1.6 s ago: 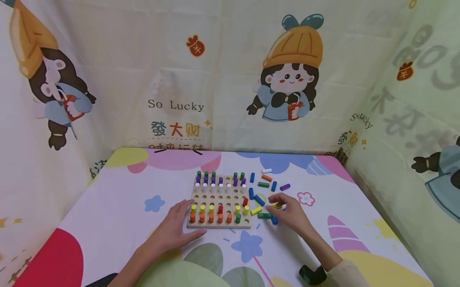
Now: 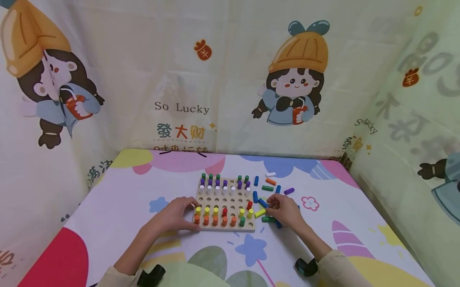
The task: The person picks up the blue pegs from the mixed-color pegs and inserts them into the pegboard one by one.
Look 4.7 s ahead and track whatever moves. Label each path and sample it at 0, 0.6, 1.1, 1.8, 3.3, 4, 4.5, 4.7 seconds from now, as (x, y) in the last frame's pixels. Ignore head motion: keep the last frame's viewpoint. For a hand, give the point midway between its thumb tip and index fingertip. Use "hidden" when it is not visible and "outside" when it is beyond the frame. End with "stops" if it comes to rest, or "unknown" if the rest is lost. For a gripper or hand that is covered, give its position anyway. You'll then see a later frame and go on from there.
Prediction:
blue peg: (263, 203) (267, 202) (261, 196) (245, 193) (214, 197) (204, 200) stops
right hand: (267, 209) (271, 206) (266, 201) (250, 197) (218, 199) (207, 202) (204, 200) (202, 197)

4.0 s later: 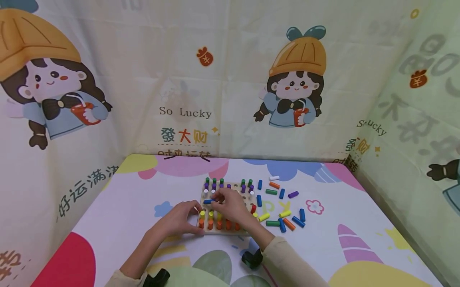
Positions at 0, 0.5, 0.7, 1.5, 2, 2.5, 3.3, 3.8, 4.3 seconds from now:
right hand: (210, 204) (207, 201) (205, 199) (206, 194) (216, 197) (235, 203) (262, 218) (268, 224) (277, 231)

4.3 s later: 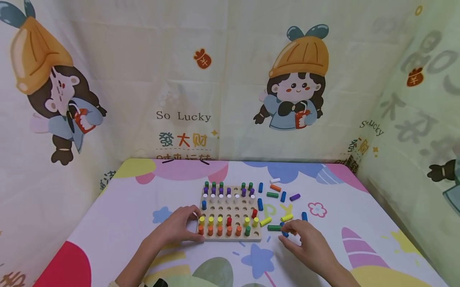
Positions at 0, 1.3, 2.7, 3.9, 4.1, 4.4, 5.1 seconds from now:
blue peg: (284, 230) (283, 229) (282, 222) (259, 211) (255, 210) (249, 209) (238, 208)
right hand: (281, 239) (285, 239) (288, 230) (264, 219) (260, 217) (254, 216) (242, 214)

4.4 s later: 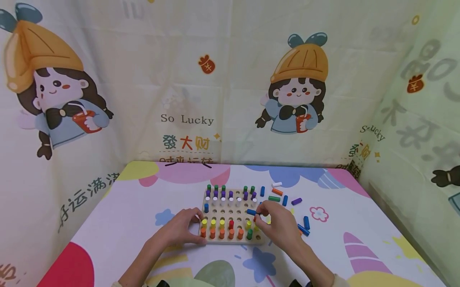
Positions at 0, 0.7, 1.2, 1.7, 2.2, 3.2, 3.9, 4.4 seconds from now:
blue peg: (252, 212) (240, 211) (233, 211) (224, 212) (220, 212) (216, 211) stops
right hand: (256, 219) (244, 217) (236, 217) (228, 217) (222, 216) (218, 213) (214, 209) (213, 207)

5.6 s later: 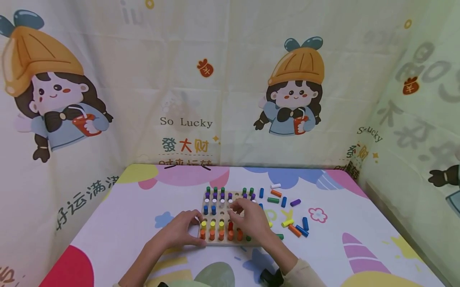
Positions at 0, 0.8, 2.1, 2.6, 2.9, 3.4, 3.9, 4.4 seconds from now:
right hand: (229, 213) (244, 211) (262, 214) (262, 215) (261, 215) (262, 215) (265, 214) (266, 211)

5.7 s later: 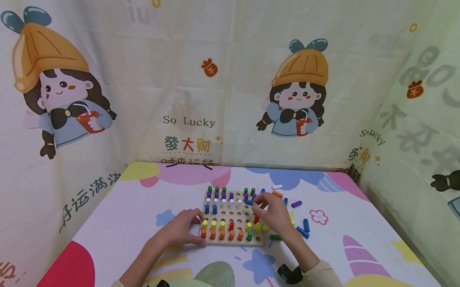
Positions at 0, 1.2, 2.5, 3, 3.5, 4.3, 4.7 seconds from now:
blue peg: (249, 203) (230, 210) (223, 212) stops
right hand: (254, 206) (233, 213) (224, 211) (221, 208) (220, 208) (234, 213) (242, 216)

